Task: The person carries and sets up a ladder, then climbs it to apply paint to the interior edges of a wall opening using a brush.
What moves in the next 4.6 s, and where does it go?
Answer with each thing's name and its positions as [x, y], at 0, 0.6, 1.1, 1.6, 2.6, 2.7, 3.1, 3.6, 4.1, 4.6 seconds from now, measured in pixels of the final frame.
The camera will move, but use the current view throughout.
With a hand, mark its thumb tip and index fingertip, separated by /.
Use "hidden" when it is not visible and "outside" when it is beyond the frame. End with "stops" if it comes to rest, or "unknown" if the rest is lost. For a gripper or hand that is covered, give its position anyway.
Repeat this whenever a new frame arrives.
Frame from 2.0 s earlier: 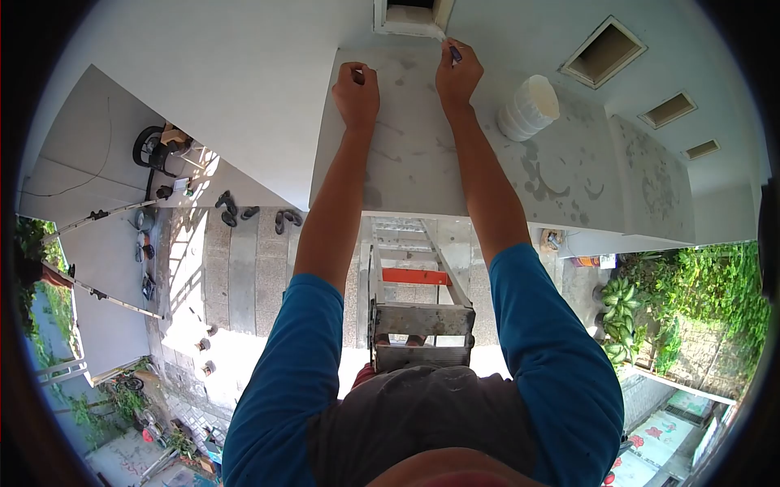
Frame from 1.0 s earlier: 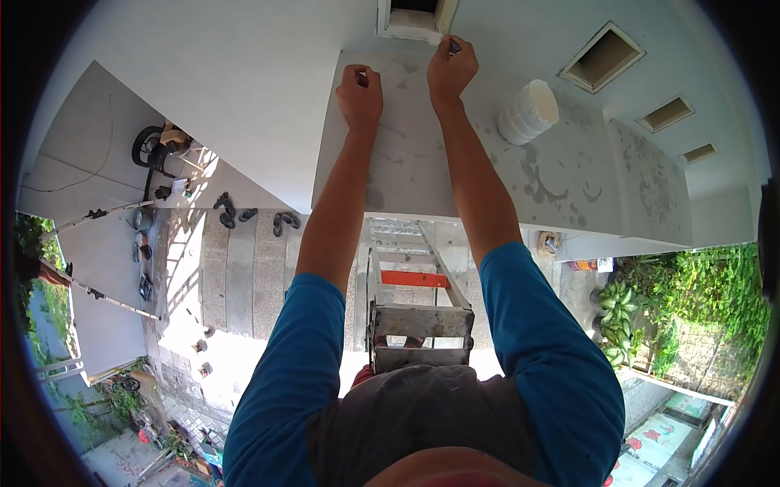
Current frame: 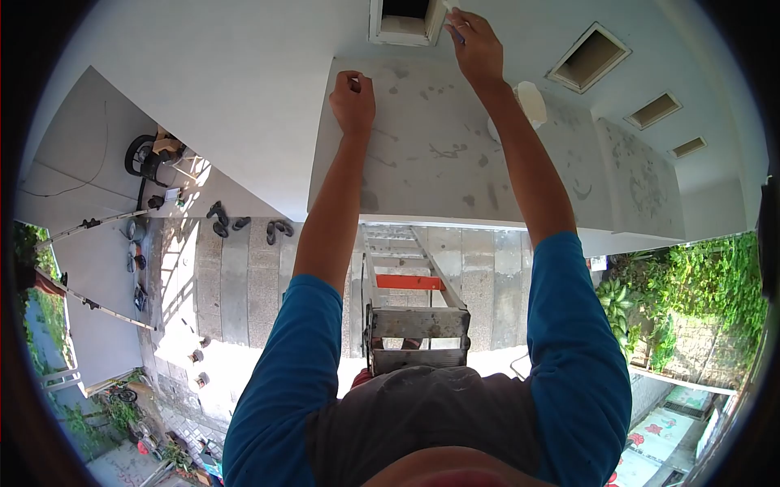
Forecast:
paintbrush with purple handle: [452, 22] outside outside [428, 51] outside outside [461, 22] [441, 33] outside [443, 9]
right hand: [450, 27]/[452, 18] outside [445, 6]/outside [425, 52]/[427, 44] outside outside [457, 14]/[464, 16] [439, 32]/[442, 24] outside [439, 15]/[440, 8]

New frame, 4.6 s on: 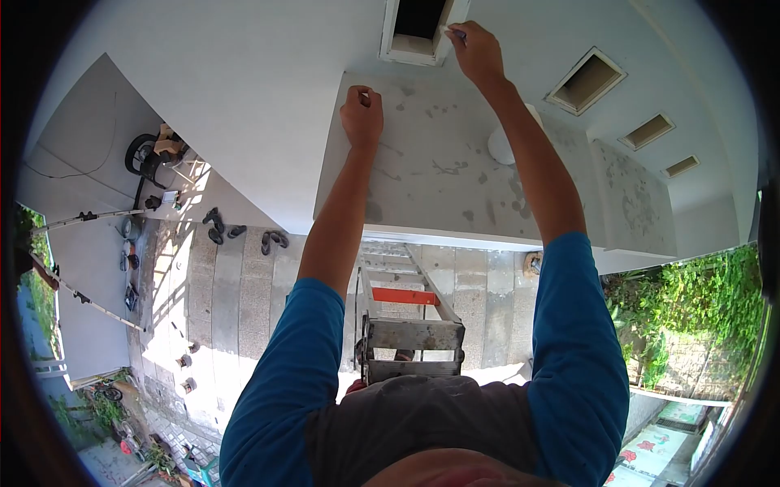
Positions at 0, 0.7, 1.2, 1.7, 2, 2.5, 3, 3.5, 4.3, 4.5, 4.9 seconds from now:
paintbrush with purple handle: [452, 32] [453, 83] [515, 186] [502, 188] [543, 173] [575, 92] [564, 102] [534, 108] [576, 113] [555, 112] [537, 107]
left hand: [373, 91]/[370, 92] [371, 92]/[369, 92] [381, 95]/[377, 95] [434, 173]/[430, 163] stops
right hand: [448, 38]/[450, 31] [454, 91]/[456, 84] [538, 196]/[530, 190] [527, 192]/[520, 187] [571, 181]/[561, 173] [586, 84]/[586, 89] [570, 87]/[571, 90] [531, 100]/[534, 97] [599, 106]/[591, 107] [567, 98]/[564, 102] [536, 101]/[538, 101]

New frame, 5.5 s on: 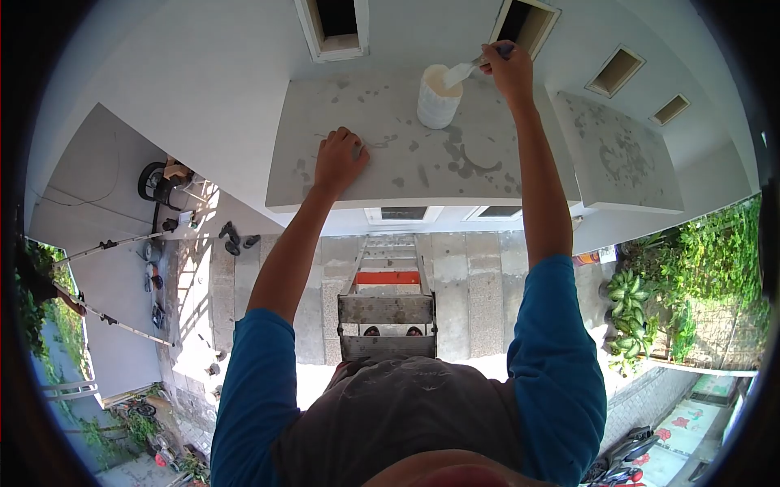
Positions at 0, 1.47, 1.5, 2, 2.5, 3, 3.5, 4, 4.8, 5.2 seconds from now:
paintbrush with purple handle: [477, 63] [465, 78] [466, 78] [474, 78] [482, 87] [467, 91] [462, 92] [464, 96] [474, 83] [352, 34]
left hand: [362, 151]/[357, 146] [362, 149]/[357, 145] [362, 149]/[357, 146] [363, 149]/[357, 146] [361, 149]/[357, 145] [375, 145]/[368, 130] [454, 121]/[430, 87] [452, 120]/[430, 87] [361, 82]/[361, 91] [335, 81]/[336, 95]
right hand: [482, 45]/[483, 51] [466, 67]/[468, 69] [466, 68]/[468, 70] [478, 69]/[480, 71] [498, 79]/[494, 82] [471, 86]/[473, 85] [460, 94]/[463, 89] [465, 98]/[468, 94] [499, 94]/[491, 92] [358, 25]/[360, 27]

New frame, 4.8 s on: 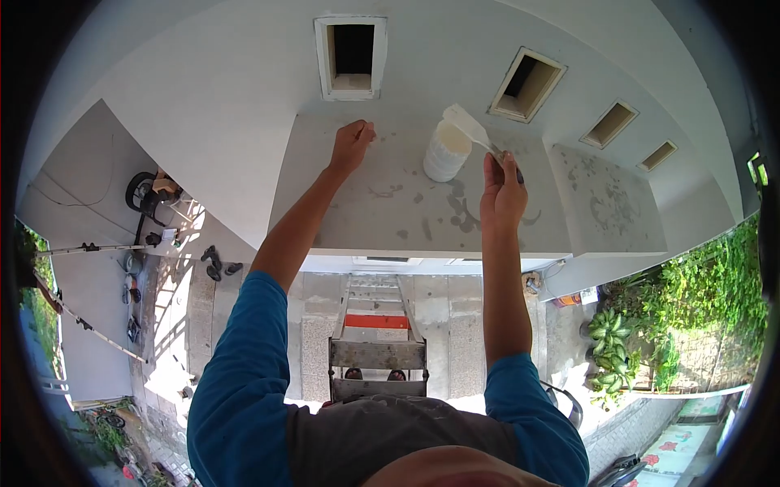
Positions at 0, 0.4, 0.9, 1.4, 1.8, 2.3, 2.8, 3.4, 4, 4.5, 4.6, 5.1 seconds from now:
paintbrush with purple handle: [486, 142] [371, 78] [358, 77] [360, 77] [351, 73] [347, 74] [343, 72] [343, 71] [350, 70] [348, 63] [346, 61] [347, 68]
left hand: [372, 127]/[371, 136] [346, 123]/[345, 138] [352, 123]/[350, 137] stops
right hand: [510, 154]/[502, 151] [378, 69]/[380, 71] [354, 75]/[356, 70] [353, 76]/[356, 71] [348, 72]/[351, 68] [342, 75]/[344, 69] [337, 74]/[340, 68] [336, 73]/[339, 69] [347, 71]/[349, 67] [346, 59]/[350, 59] [344, 58]/[349, 58] [344, 51]/[355, 54]

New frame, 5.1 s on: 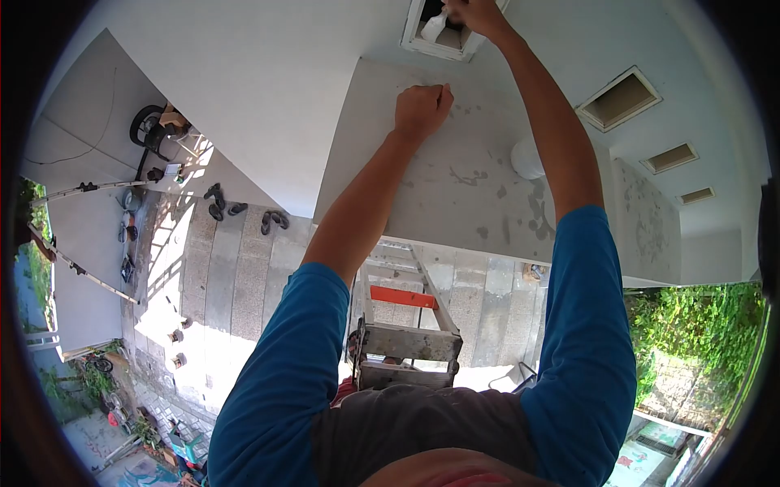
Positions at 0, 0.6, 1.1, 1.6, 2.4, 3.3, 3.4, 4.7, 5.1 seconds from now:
paintbrush with purple handle: [441, 17] [438, 10] [443, 26] [438, 40] [472, 33] [456, 58] [459, 40] [458, 31] [482, 43]
right hand: outside/[455, 4] [436, 7]/[444, 6] [444, 21]/[440, 18] [436, 38]/[434, 33] [470, 34]/[468, 27] [454, 57]/[450, 47] [456, 45]/[452, 36] [455, 36]/[457, 29] [472, 43]/[474, 36]

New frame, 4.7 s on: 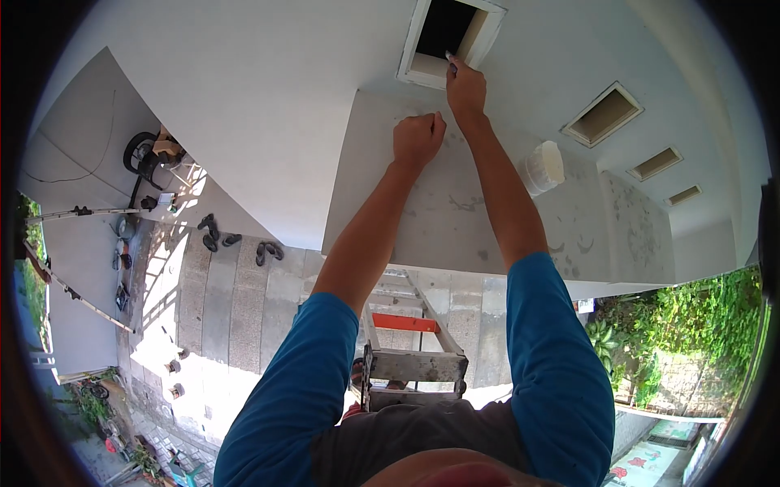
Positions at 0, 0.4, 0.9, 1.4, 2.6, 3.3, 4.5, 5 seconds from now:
paintbrush with purple handle: [451, 62] [475, 74] [457, 99] [465, 97] [476, 103] [464, 103] [479, 59] [491, 41]
left hand: [440, 115]/[433, 129] [440, 115]/[433, 130] [436, 112]/[430, 129] [404, 101]/[405, 123] stops
right hand: [449, 67]/[450, 60] [466, 74]/[466, 67] [457, 99]/[454, 90] [458, 91]/[462, 90] [472, 97]/[477, 95] [456, 99]/[461, 95] [476, 66]/[473, 56] [489, 46]/[486, 37]

